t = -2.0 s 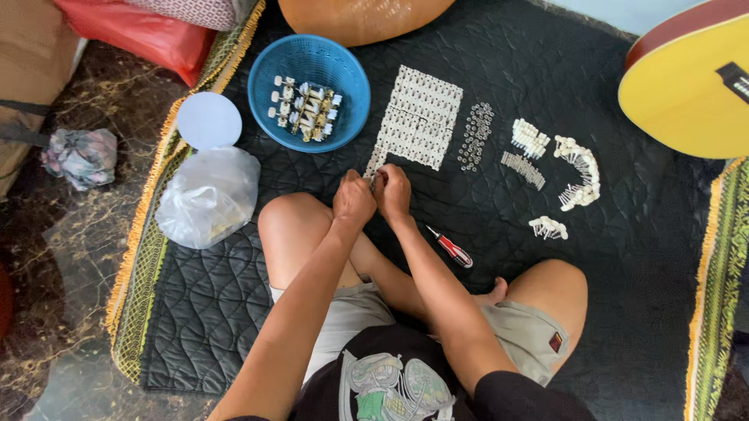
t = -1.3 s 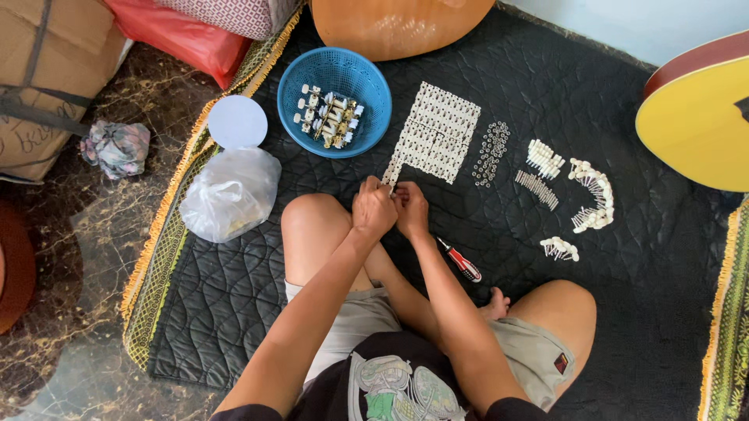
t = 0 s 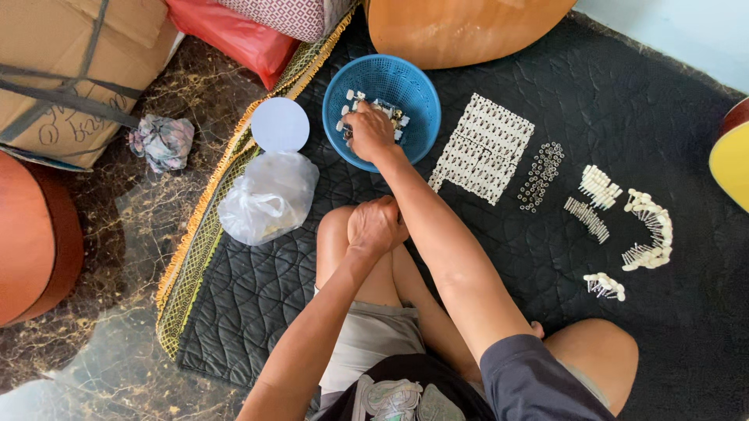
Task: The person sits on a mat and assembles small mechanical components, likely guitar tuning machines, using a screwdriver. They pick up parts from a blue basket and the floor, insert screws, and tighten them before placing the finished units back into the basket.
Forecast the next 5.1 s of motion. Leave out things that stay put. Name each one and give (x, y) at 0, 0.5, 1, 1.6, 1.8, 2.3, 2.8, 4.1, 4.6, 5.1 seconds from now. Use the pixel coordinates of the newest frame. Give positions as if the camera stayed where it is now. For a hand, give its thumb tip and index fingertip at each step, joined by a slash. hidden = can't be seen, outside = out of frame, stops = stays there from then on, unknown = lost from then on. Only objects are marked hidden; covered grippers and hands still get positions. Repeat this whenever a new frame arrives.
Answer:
metal guitar tuning machine with three white knobs: (349, 115) (405, 87) (422, 145) (457, 283) (463, 279) (470, 272) (463, 270) stops
screwdriver with stars-and-stripes handle: (495, 290) (495, 290) (495, 290) (495, 290) (495, 290) (495, 290) (495, 290) (495, 264) (489, 270) (481, 275)
left hand: (402, 217)/(393, 217) (400, 208)/(394, 214) (399, 210)/(394, 214) (404, 212)/(398, 215) (431, 251)/(445, 229) (471, 273)/(474, 271) (462, 267)/(471, 266) (460, 255)/(463, 241) (456, 257)/(466, 245) (458, 259)/(468, 249)
right hand: (349, 141)/(344, 122) (391, 105)/(400, 94) (412, 178)/(416, 160) (448, 294)/(453, 284) (458, 278)/(457, 277) (488, 270)/(476, 267) (463, 291)/(466, 276) (502, 275)/(505, 272) (489, 288)/(499, 274) (485, 289)/(491, 279)

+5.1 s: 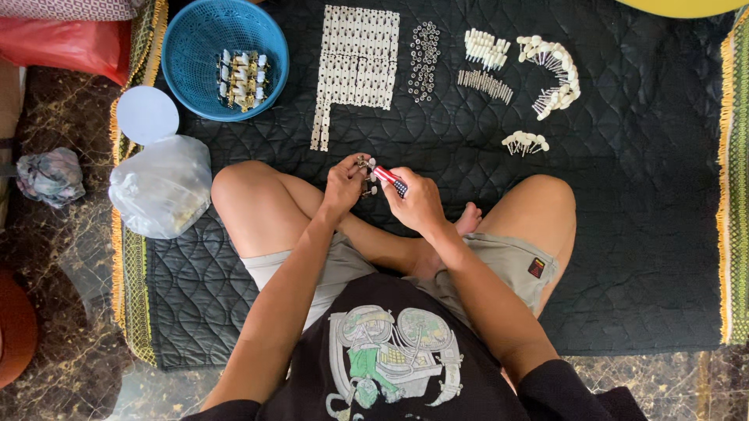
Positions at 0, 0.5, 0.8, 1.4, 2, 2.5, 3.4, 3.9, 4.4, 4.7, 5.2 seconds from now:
right hand: (384, 185)/(388, 174) (386, 184)/(387, 179) (390, 177)/(384, 184) (391, 187)/(384, 175) (391, 172)/(400, 171) (392, 179)/(394, 168) (394, 173)/(394, 165) (398, 179)/(396, 168) (397, 172)/(394, 163) stops

